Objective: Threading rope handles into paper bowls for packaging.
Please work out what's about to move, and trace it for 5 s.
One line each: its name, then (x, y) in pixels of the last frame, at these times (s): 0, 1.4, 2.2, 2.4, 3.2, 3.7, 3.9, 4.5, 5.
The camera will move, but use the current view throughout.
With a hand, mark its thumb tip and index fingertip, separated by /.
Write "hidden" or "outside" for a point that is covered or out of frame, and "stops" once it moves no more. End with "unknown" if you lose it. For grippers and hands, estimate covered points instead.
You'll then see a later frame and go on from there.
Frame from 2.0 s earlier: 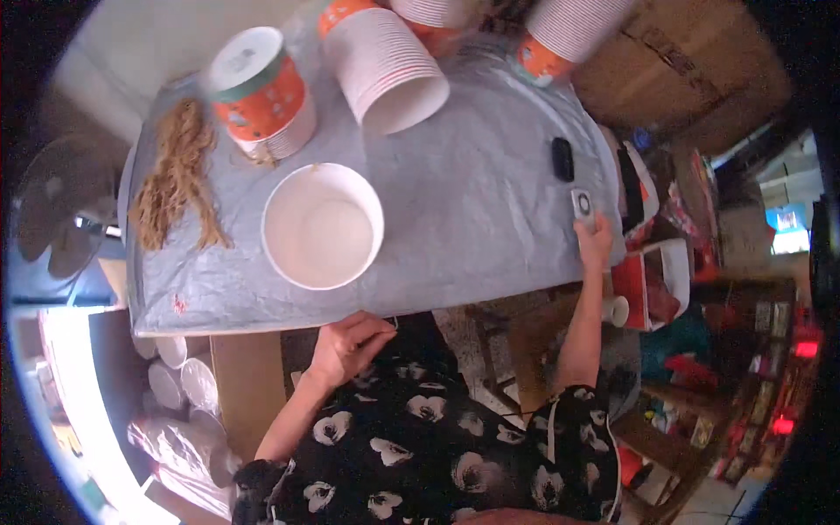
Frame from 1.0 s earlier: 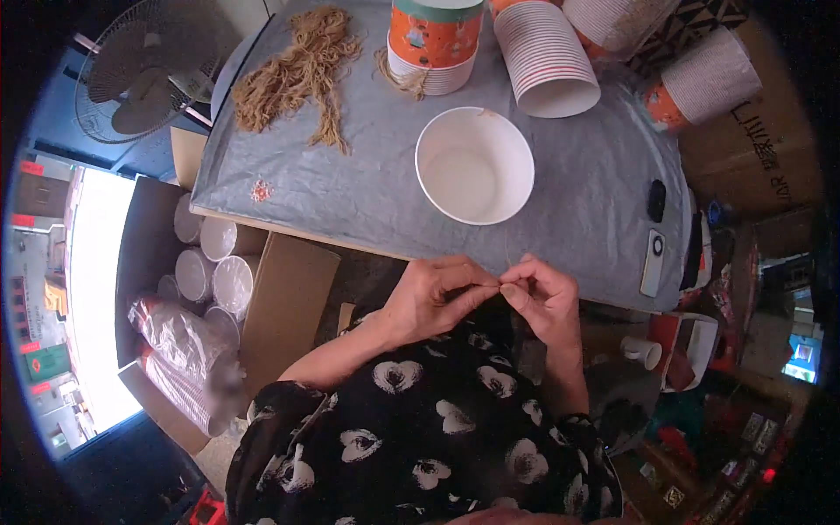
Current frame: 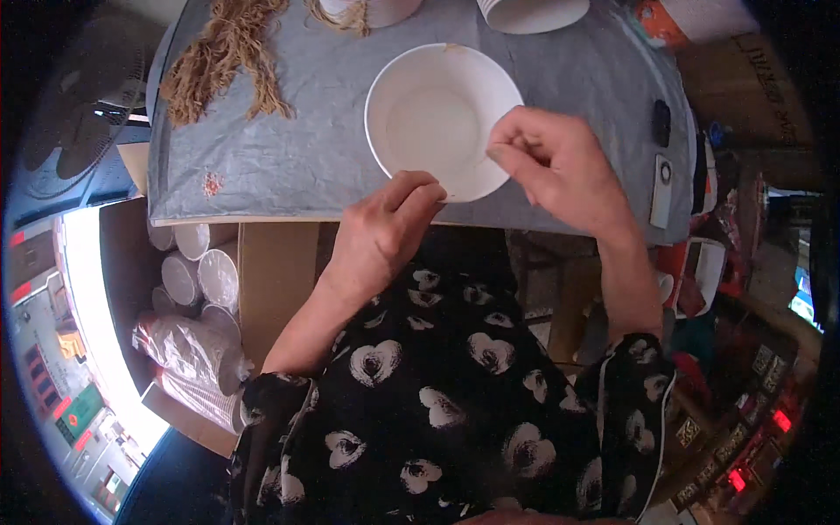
orange printed paper bowl: (444, 122) (473, 151) (450, 118) (454, 115) (440, 108) stops
piece of jute twine: (466, 181) (461, 218) (496, 161) (503, 156) (482, 187) (462, 205) (464, 199) (471, 166) (476, 120)
left hand: (431, 206)/(436, 193) (439, 234)/(448, 219) (438, 197)/(460, 181) (447, 197)/(465, 179) outside (447, 346)/(439, 311) (465, 194)/(469, 169) (481, 170)/(490, 115) (459, 124)/(479, 94)
right hand: (499, 150)/(500, 153) (478, 208)/(481, 207) (519, 201)/(512, 185) (470, 203)/(463, 194) (510, 193)/(507, 179) (486, 216)/(480, 208) (480, 220)/(472, 210) (458, 219)/(455, 210) (498, 204)/(499, 191)

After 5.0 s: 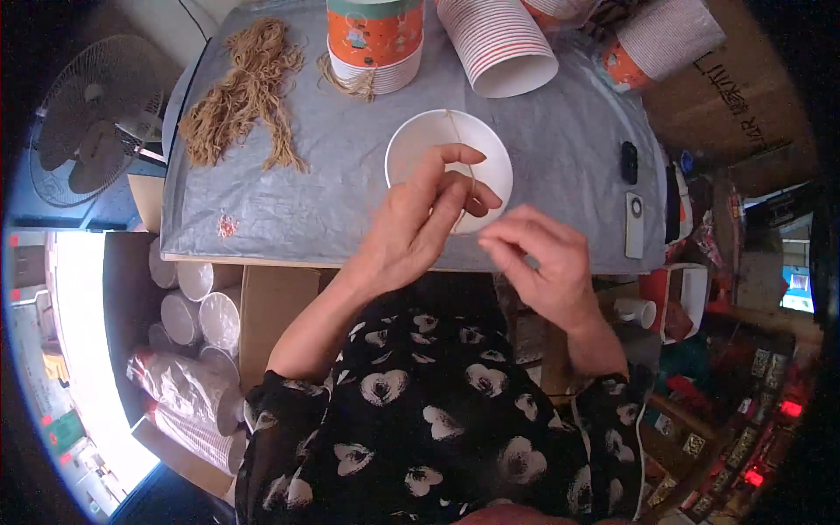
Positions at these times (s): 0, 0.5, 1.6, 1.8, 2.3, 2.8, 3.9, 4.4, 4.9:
piece of jute twine: (470, 177) (447, 172) (450, 173) (448, 167) (442, 170) (434, 171) (430, 172) (426, 173) (432, 178)
left hand: (457, 181)/(471, 157) (442, 181)/(450, 148) (437, 176)/(443, 186) (438, 175)/(443, 180) (436, 182)/(435, 172) (431, 181)/(423, 172) (425, 183)/(421, 178) (424, 187)/(415, 169) (424, 186)/(417, 181)
right hand: (488, 243)/(489, 232) (475, 190)/(475, 191) (465, 158)/(467, 160) (459, 156)/(461, 157) (439, 155)/(438, 159) (431, 162)/(437, 169) stops

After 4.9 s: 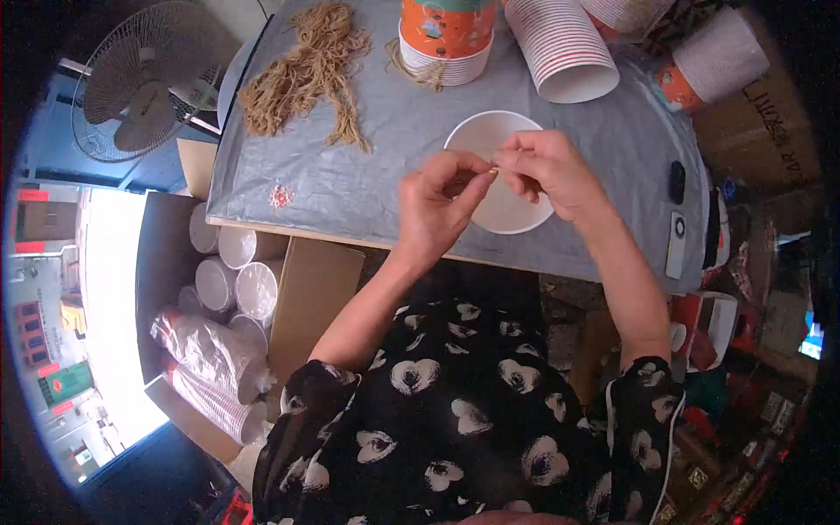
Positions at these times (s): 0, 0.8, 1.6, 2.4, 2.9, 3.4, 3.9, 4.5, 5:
piece of jute twine: (495, 169) (493, 176) (500, 177) (506, 183) (506, 190) (510, 186) (514, 186) (517, 181) (525, 195)
left hand: (486, 177)/(479, 171) (484, 182)/(484, 175) (494, 184)/(493, 179) (501, 192)/(499, 187) (502, 196)/(498, 190) (500, 191)/(495, 187) (502, 192)/(498, 185) (501, 191)/(502, 166) (512, 198)/(510, 195)
right hand: (495, 157)/(499, 167) (507, 190)/(504, 177) (509, 183)/(509, 180) (512, 186)/(507, 180) (512, 192)/(510, 190) (522, 177)/(512, 178) (517, 178)/(511, 181) (528, 167)/(524, 173) (537, 193)/(537, 189)

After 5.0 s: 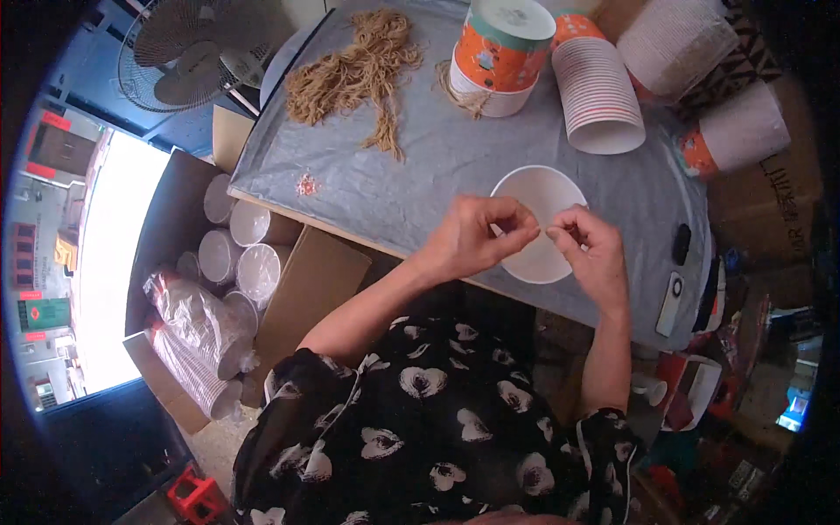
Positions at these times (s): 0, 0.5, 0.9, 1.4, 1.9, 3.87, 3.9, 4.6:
orange printed paper bowl: (539, 223) (538, 232) (539, 208) (574, 162) outside (493, 50) (492, 51) (507, 42)
piece of jute twine: (543, 231) (600, 201) (561, 173) (502, 136) (482, 22) (457, 95) (456, 94) (452, 104)
left hand: (532, 231)/(530, 228) (502, 270)/(505, 262) (495, 217)/(502, 213) (506, 175)/(519, 163) outside (449, 77)/(453, 81) (448, 78)/(452, 82) (451, 103)/(445, 97)
right hand: (554, 232)/(555, 227) (626, 186)/(622, 187) (622, 157)/(625, 113) (619, 231)/(653, 160) (618, 15)/outside (515, 46)/outside (516, 47)/outside (501, 101)/(523, 62)

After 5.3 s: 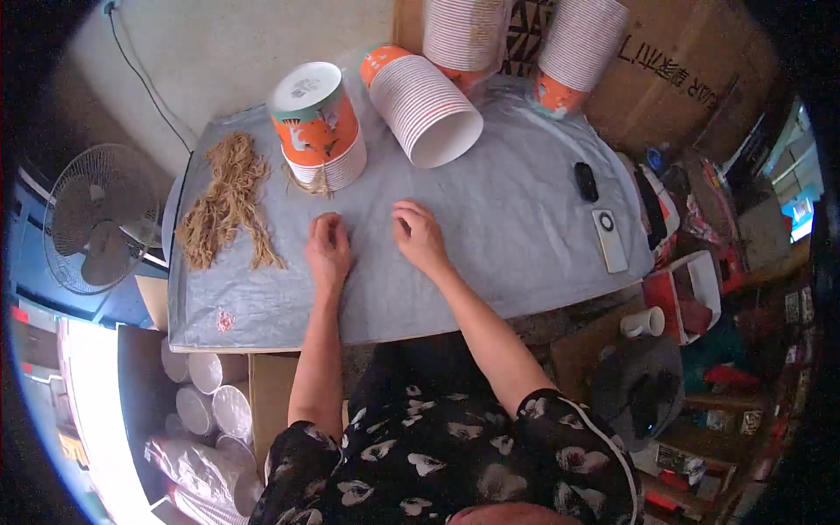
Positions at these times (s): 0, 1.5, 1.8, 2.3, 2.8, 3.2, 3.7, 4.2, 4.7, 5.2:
orange printed paper bowl: (444, 135) (444, 135) (444, 135) (444, 135) (444, 135) (444, 135) (453, 136) (455, 138) (463, 200) (384, 251)
left hand: (340, 224)/(339, 217) (342, 223)/(342, 217) (342, 224)/(341, 218) (362, 209)/(359, 205) (426, 189)/(401, 166) (427, 211)/(403, 183) (421, 154)/(409, 148) (421, 161)/(415, 158) (447, 276)/(402, 202) (412, 291)/(336, 246)
right hand: (398, 223)/(398, 213) (402, 220)/(401, 215) (430, 197)/(431, 188) (476, 150)/(486, 141) (458, 175)/(476, 156) (461, 210)/(475, 188) (482, 138)/(488, 131) (486, 133)/(490, 136) (516, 188)/(520, 197) (419, 286)/(437, 213)

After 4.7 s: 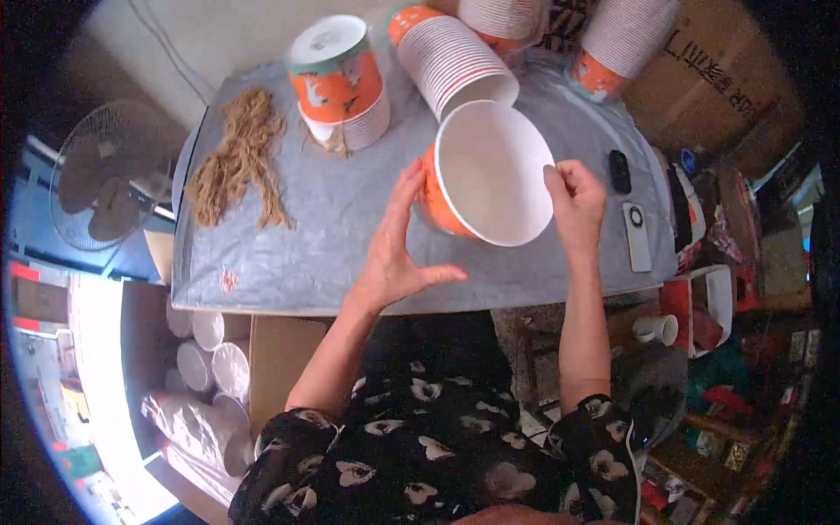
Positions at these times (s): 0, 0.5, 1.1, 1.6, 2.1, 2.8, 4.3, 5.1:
orange printed paper bowl: (487, 173) (401, 216) (414, 185) (407, 193) (401, 191) (400, 190) (387, 196) (387, 196)
piece of jute twine: hidden hidden hidden hidden hidden (264, 174) (354, 268) (358, 266)
left hand: (461, 254)/(420, 169) (421, 267)/(345, 211) (370, 251)/(351, 223) (294, 170)/(285, 173) (287, 175)/(281, 177) (287, 170)/(281, 171) (384, 311)/(379, 288) (398, 313)/(397, 313)
right hand: (546, 168)/(548, 177) (430, 262)/(458, 185) (440, 235)/(453, 198) (449, 234)/(452, 216) (448, 231)/(447, 219) (446, 231)/(445, 221) (425, 311)/(425, 310) (418, 315)/(418, 309)

